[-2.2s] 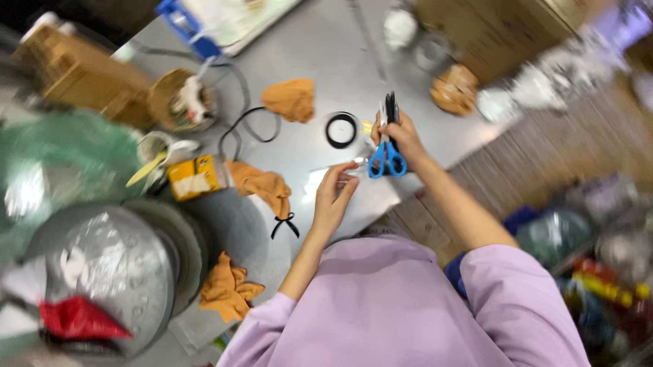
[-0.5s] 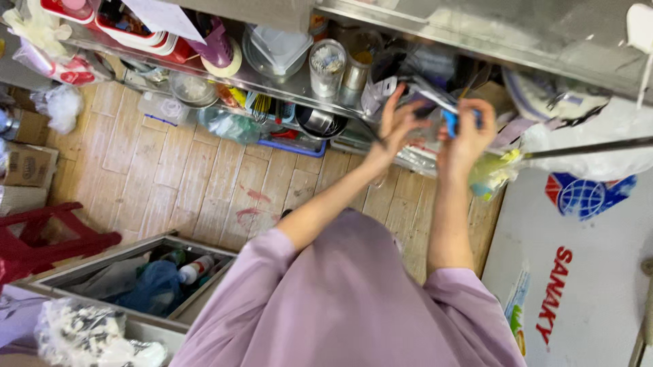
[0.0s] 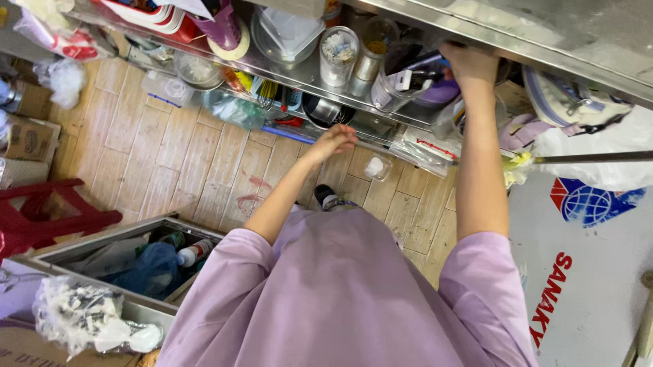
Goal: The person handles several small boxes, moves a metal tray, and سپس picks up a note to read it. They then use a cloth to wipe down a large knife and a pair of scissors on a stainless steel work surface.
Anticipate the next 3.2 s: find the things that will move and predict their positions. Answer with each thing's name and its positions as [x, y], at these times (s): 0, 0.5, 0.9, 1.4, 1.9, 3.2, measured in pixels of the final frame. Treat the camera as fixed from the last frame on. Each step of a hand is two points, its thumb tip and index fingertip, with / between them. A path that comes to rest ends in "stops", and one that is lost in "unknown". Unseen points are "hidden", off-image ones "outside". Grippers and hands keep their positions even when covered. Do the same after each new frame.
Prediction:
blue-handled scissors bunched with dark tools: [428, 71] [411, 71] stops
plastic-wrapped orange lump: [150, 360] [150, 360] [150, 360] [150, 360] outside outside
left hand: [348, 136]/[353, 132] [299, 149]/[305, 147] [276, 176]/[277, 172] [234, 323]/[235, 315] outside outside
right hand: [442, 42]/[446, 49] [478, 111]/[479, 112] [312, 186]/[311, 182] [240, 305]/[236, 302] [172, 364]/[143, 360] outside

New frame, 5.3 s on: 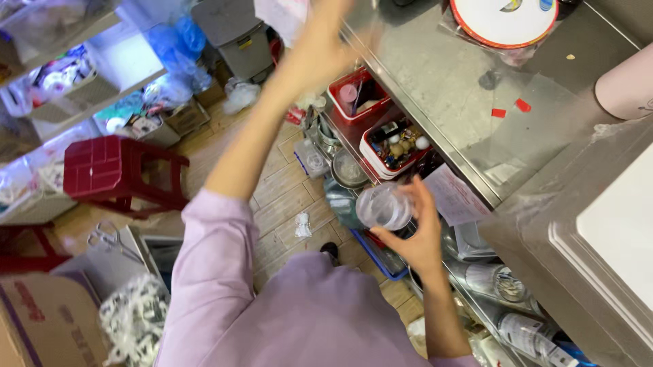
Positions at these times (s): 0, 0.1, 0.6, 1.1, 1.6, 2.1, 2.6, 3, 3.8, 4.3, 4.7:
clear plastic cup: [384, 207] [393, 175] [423, 43] hidden hidden hidden hidden hidden hidden hidden hidden
white ribbon bow: [302, 224] [302, 224] [302, 224] [302, 224] [302, 224] [302, 224] [296, 222] [236, 216] [118, 310] [99, 297] [99, 297]
left hand: [373, 94]/[384, 30] [368, 146]/[400, 77] [409, 88]/[388, 21] [277, 242]/[260, 233] [283, 297]/[273, 295] [277, 247]/[271, 244] [281, 232]/[276, 225] [274, 245]/[271, 242] [234, 362]/[229, 361] outside outside
right hand: [374, 229]/[419, 175] [378, 200]/[439, 145] [379, 203]/[401, 176] [357, 308]/[349, 294] [317, 253]/[317, 250] [304, 235]/[302, 231] [299, 224]/[294, 220] [246, 231]/[234, 217] [139, 326]/[97, 330] outside outside

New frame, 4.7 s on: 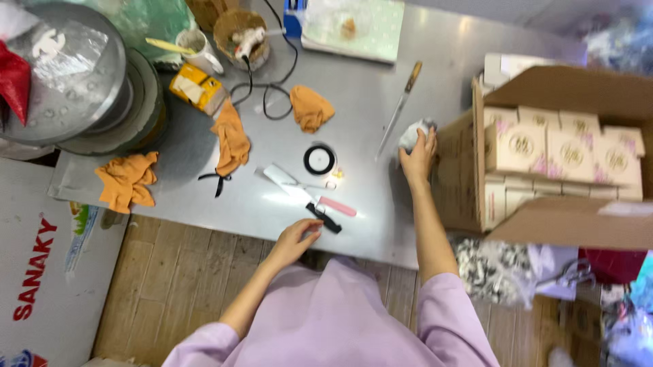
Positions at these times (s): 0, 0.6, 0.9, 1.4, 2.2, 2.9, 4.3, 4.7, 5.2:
crumpled white wad: [414, 136] [403, 158] [388, 220] [368, 316] outside outside hidden hidden hidden
dark red plastic stool: [610, 265] [610, 265] [610, 265] [610, 265] [610, 265] [610, 265] [610, 265] [610, 265] outside
left hand: [319, 232]/[320, 220] [353, 207]/[354, 197] [347, 240]/[354, 221] [324, 228]/[337, 201] outside outside [615, 364]/[621, 352] outside outside
right hand: [400, 149]/[420, 129] [396, 177]/[394, 156] [387, 229]/[394, 206] [361, 320]/[383, 316] outside outside outside [645, 349]/[643, 335] outside

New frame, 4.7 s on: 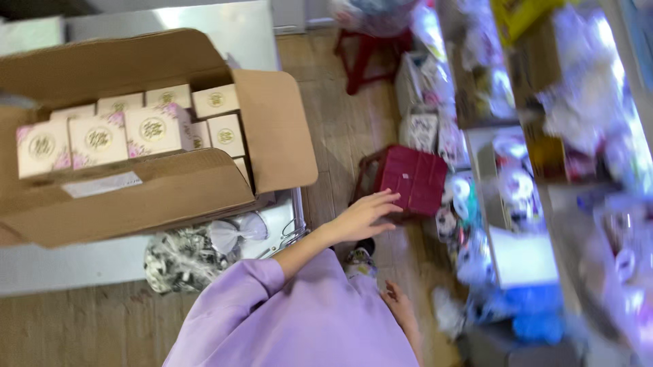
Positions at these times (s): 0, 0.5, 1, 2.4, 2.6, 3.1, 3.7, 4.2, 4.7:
stack of flat unfolded paper boxes: [184, 57] [184, 57] [184, 57] [180, 43] [180, 38] [182, 28] [160, 8] [118, 8] outside
long wooden-handled knife: [84, 112] [84, 112] [84, 112] [84, 112] [84, 112] [84, 112] [84, 112] [84, 112] [62, 122]
dark red plastic stool: [403, 183] [402, 178] [412, 156] [373, 150] stops
left hand: [389, 228]/[396, 210] [307, 146]/[300, 135] [302, 137]/[287, 125] [166, 52]/[186, 77] [164, 50]/[188, 80] [177, 48]/[201, 84] [164, 4]/[163, 42] [151, 18]/[124, 34] [139, 18]/[118, 40]
right hand: [377, 287]/[384, 273] [395, 158]/[393, 146] [334, 138]/[328, 131] [181, 30]/[187, 46] [185, 27]/[189, 44] [181, 21]/[189, 39] [177, 21]/[186, 37] [147, 49]/[154, 55] [92, 82]/[63, 93]

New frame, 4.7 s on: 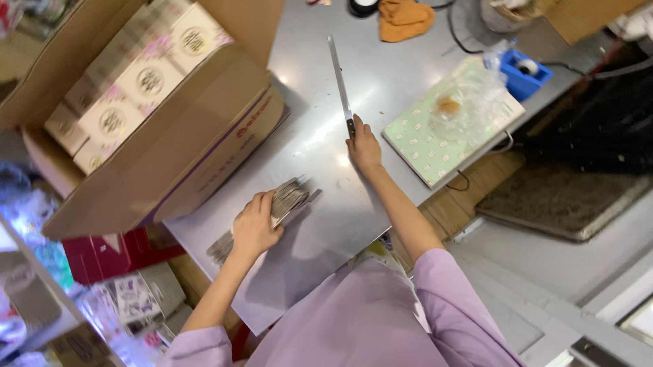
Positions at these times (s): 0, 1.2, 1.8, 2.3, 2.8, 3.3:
stack of flat unfolded paper boxes: [265, 217] hidden hidden [346, 203] stops
long wooden-handled knife: [342, 92] hidden hidden [372, 103] stops
gray metal-framed door: [510, 321] outside outside outside hidden hidden
clear plastic bag with an orange piece: [461, 104] [461, 104] [461, 104] [461, 104] [467, 104] [416, 60]
left hand: [278, 225]/[274, 190] [519, 300]/[534, 284] [491, 249]/[508, 239] [479, 239]/[494, 223] [468, 154]/[482, 111] [424, 103]/[423, 75]
right hand: [347, 144]/[357, 118] [532, 337]/[556, 352] outside outside [535, 257]/[536, 237] [506, 244]/[505, 226]

